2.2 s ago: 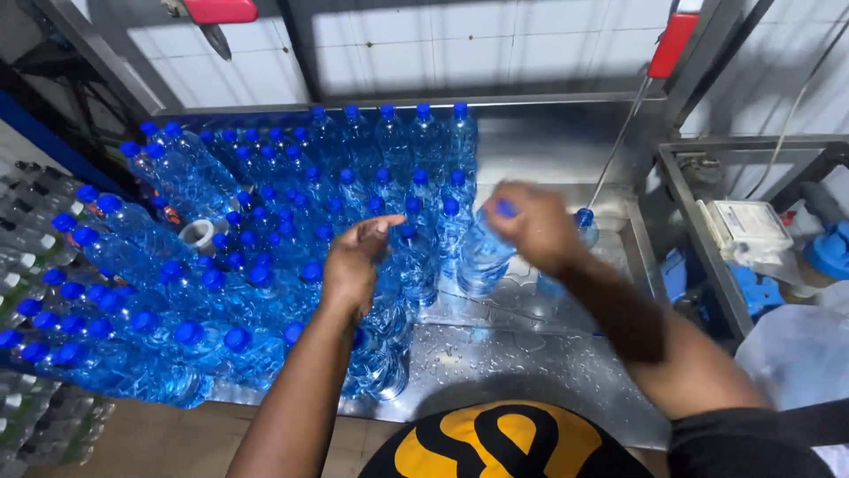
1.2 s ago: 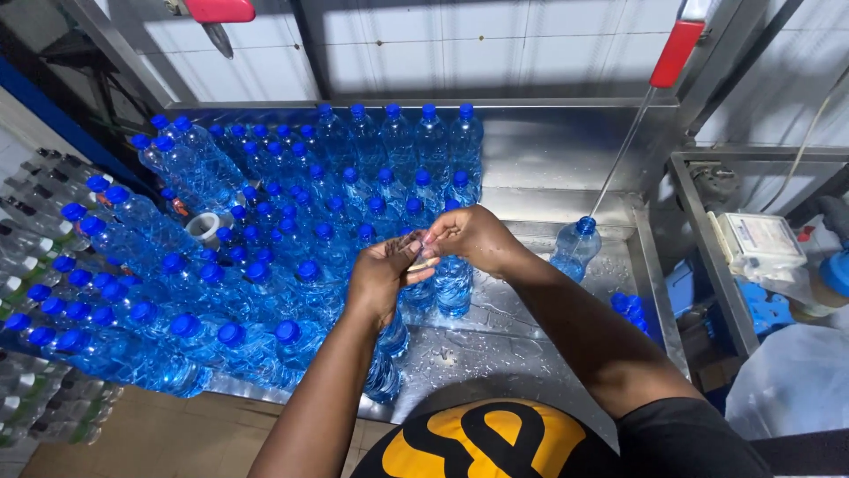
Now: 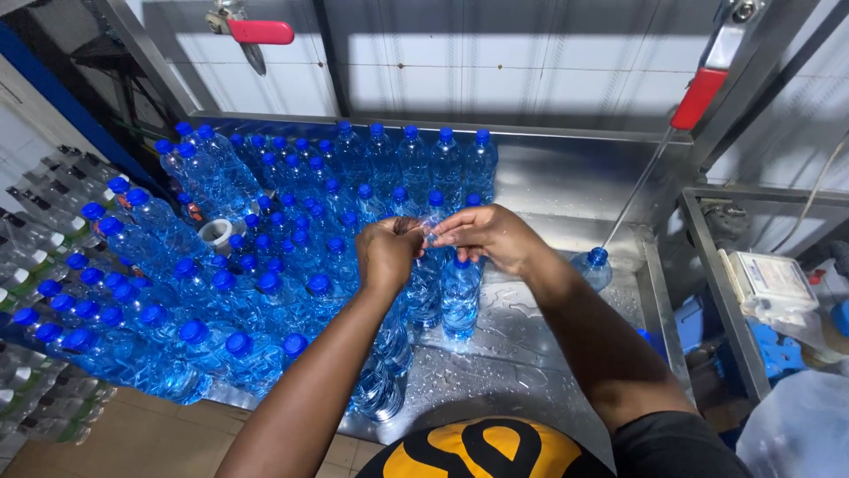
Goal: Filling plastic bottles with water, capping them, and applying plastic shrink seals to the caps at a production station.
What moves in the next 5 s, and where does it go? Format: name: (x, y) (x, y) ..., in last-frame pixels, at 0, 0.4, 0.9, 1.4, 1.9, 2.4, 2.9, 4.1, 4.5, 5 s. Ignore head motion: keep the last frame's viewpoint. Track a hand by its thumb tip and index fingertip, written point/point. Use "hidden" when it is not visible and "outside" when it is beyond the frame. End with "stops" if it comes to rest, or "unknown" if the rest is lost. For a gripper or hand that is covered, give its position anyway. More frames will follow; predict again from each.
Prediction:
bunch of clear shrink seals: (410, 230) (372, 231) (360, 240) (361, 235) (378, 233) (378, 235) (374, 230) (359, 225) (375, 228) (379, 242)
clear shrink seal: (431, 232) (444, 192) (437, 195) hidden hidden hidden hidden hidden hidden hidden
clear shrink seal: hidden hidden hidden hidden hidden (390, 219) (400, 198) hidden hidden hidden
clear shrink seal: hidden hidden hidden hidden hidden hidden hidden (374, 220) (391, 216) (494, 139)
left hand: (419, 234)/(422, 234) (386, 214)/(389, 222) (361, 225)/(369, 220) (375, 223)/(373, 222) (374, 218)/(369, 220) (385, 224)/(382, 225) (384, 222)/(384, 221) (380, 212)/(370, 216) (383, 224)/(381, 223) (384, 213)/(391, 232)
right hand: (447, 241)/(436, 229) (443, 194)/(438, 189) (439, 191)/(435, 190) (413, 197)/(408, 171) (434, 210)/(424, 189) (384, 225)/(389, 221) (422, 189)/(398, 185) (378, 236)/(377, 222) (394, 219)/(396, 211) (501, 136)/(495, 132)

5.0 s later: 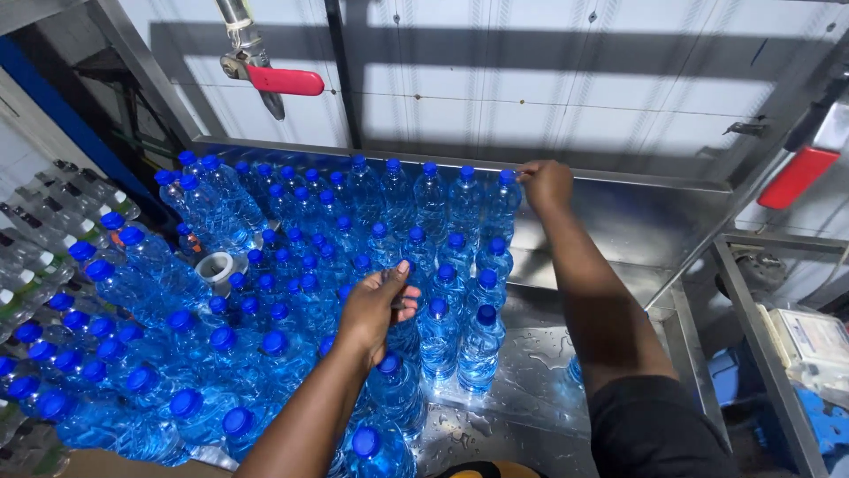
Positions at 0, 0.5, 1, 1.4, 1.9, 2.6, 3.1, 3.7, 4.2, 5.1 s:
blue plastic bottle: (578, 368) (578, 368) (578, 368) (578, 368) (578, 368) (578, 368) (578, 368) (578, 368) (671, 369) (630, 401)
blue plastic bottle: hidden hidden hidden hidden hidden hidden hidden outside outside (597, 337)
bunch of clear shrink seals: (397, 292) (396, 287) (408, 279) (415, 291) (391, 293) (432, 407) (529, 429) hidden hidden hidden
clear shrink seal: hidden hidden hidden (431, 283) (504, 235) hidden hidden hidden hidden hidden
left hand: (404, 263)/(410, 280) (397, 277)/(409, 269) (417, 273)/(416, 266) (429, 285)/(428, 277) (409, 284)/(411, 276) (449, 398)/(456, 375) (546, 415)/(549, 394) (550, 385)/(547, 375) (612, 366)/(570, 316) (583, 402)/(546, 354)
right hand: (520, 173)/(515, 168) (511, 174)/(497, 160) (417, 277)/(420, 268) (437, 285)/(439, 273) (503, 232)/(497, 224) (529, 293)/(538, 260) outside outside outside (587, 331)/(612, 306)

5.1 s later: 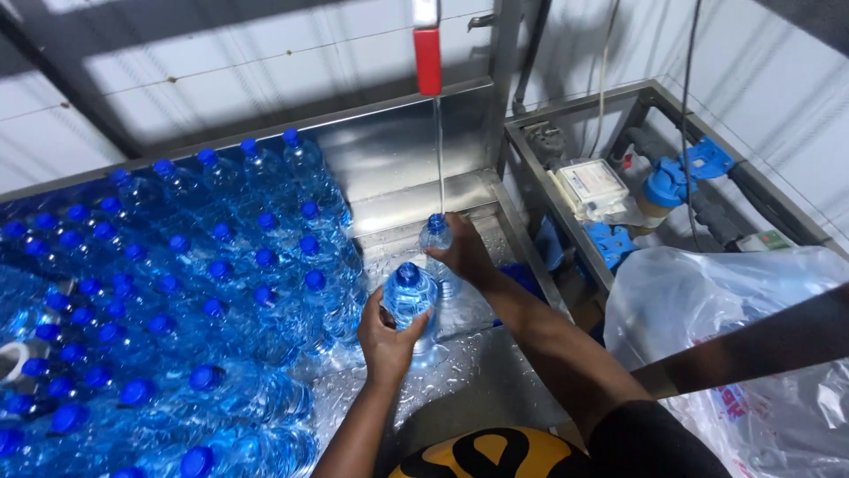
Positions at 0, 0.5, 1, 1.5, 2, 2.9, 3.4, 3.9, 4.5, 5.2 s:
blue plastic bottle: (409, 303) (428, 341) (430, 337) (427, 339) (434, 340) (456, 352) (434, 367) (430, 366) (343, 390) (311, 384)
blue bottle cap: hidden hidden hidden hidden (452, 285) (519, 303) (522, 330) (533, 319) (337, 353) (301, 356)
bunch of clear shrink seals: hidden hidden hidden hidden hidden hidden hidden hidden (197, 449) (237, 377)
left hand: (430, 312)/(389, 287) (445, 352)/(404, 317) (448, 357)/(406, 317) (431, 370)/(392, 322) (411, 360)/(386, 335) (368, 377)/(369, 377) (324, 408)/(321, 394) (327, 446)/(305, 407) (182, 424)/(205, 369) (217, 366)/(228, 309)
right hand: (427, 249)/(437, 218) (426, 261)/(444, 226) (438, 268)/(450, 224) (499, 278)/(500, 278) (433, 307)/(430, 290) (524, 300)/(510, 303) (523, 313)/(508, 312) (536, 299)/(533, 332) (312, 360)/(325, 351) (237, 352)/(229, 348)

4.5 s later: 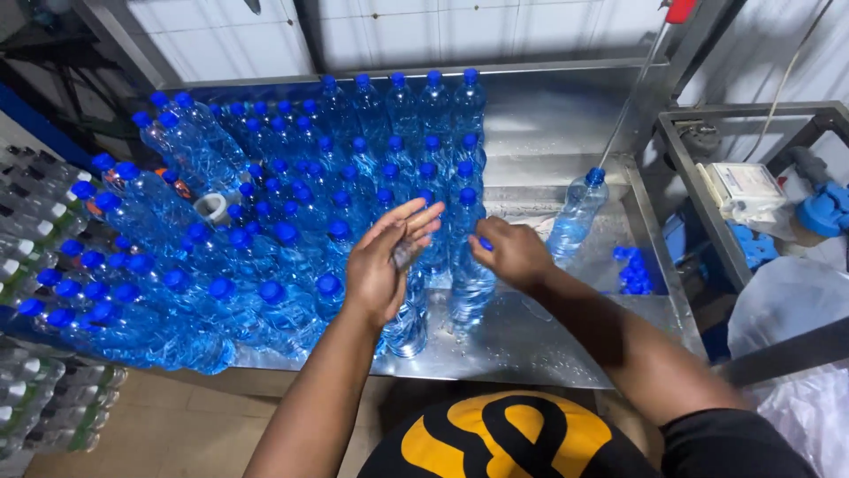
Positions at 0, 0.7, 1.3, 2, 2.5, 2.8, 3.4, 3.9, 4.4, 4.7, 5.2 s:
blue plastic bottle: (474, 281) (444, 273) stops
blue bottle cap: (484, 244) (459, 238) (438, 233) stops
bunch of clear shrink seals: (403, 254) (434, 217) (445, 178) (429, 159) (428, 158) (447, 164) (448, 177) hidden hidden hidden hidden
clear shrink seal: hidden hidden (456, 171) (470, 161) hidden hidden hidden hidden hidden hidden hidden
clear shrink seal: hidden hidden hidden hidden hidden (454, 164) (465, 173) (464, 182) hidden hidden hidden
left hand: (404, 228)/(420, 200) (436, 195)/(434, 169) (457, 176)/(457, 165) (426, 153)/(425, 151) (429, 151)/(427, 150) (450, 163)/(447, 159) (451, 178)/(453, 174) (454, 235)/(455, 231) (450, 242)/(450, 224) (509, 250)/(511, 221) (789, 411)/(816, 394)
right hand: (466, 242)/(476, 239) (436, 201)/(430, 196) (460, 163)/(464, 157) (466, 163)/(463, 162) (469, 170)/(452, 156) (451, 170)/(451, 160) (477, 168)/(460, 163) (456, 191)/(456, 183) (466, 218)/(457, 186) (544, 249)/(538, 240) outside

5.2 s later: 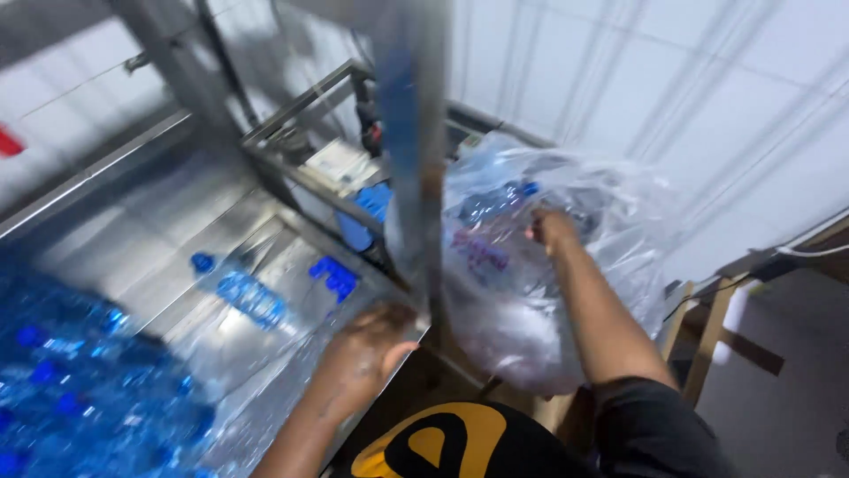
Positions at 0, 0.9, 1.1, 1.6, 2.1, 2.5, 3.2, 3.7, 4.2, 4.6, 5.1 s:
blue plastic bottle: (243, 292) (243, 292) (243, 292) (243, 292) (243, 292) (243, 292) (228, 294) (229, 288) (233, 293) (235, 291) (201, 339)
blue plastic bottle: hidden (572, 211) (590, 224) (419, 351) (193, 390) (223, 306) (280, 263) (278, 257) (273, 271) (271, 274) (232, 290)
left hand: (418, 346)/(420, 319) (495, 263)/(486, 234) (530, 303)/(498, 224) (409, 410)/(354, 323) (222, 416)/(229, 393) (219, 342)/(239, 330) (247, 302)/(193, 309) (257, 283)/(195, 285) (255, 287)/(207, 288) (256, 288)/(208, 288) (228, 328)/(170, 337)
right hand: (533, 226)/(529, 214) (620, 159)/(616, 153) (690, 165)/(664, 153) (504, 315)/(465, 276) (153, 438)/(180, 400) (193, 351)/(222, 327) (249, 286)/(308, 245) (259, 279)/(311, 233) (262, 290)/(290, 248) (263, 299)/(289, 253) (235, 317)/(244, 276)

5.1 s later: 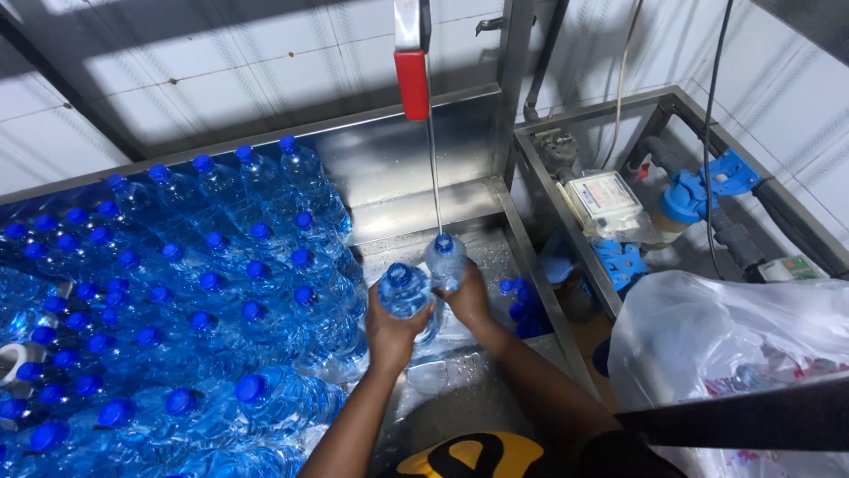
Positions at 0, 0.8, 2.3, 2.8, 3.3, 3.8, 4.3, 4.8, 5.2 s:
blue plastic bottle: (405, 296) (399, 367) (426, 399) (407, 459) (402, 448) outside outside hidden hidden
blue bottle cap: hidden hidden (519, 357) (490, 389) (488, 361) (300, 464) hidden hidden hidden
left hand: (432, 307)/(388, 281) (423, 390)/(384, 342) (366, 459)/(323, 408) outside outside outside outside/(347, 457) (497, 471)/(517, 461) (615, 467)/(631, 458)
right hand: (430, 286)/(457, 255) (475, 310)/(481, 306) (515, 326)/(488, 335) (490, 367)/(472, 373) (479, 350)/(489, 369) (284, 472)/(319, 471) outside/(343, 468) (780, 419)/(773, 433) (715, 392)/(747, 370)

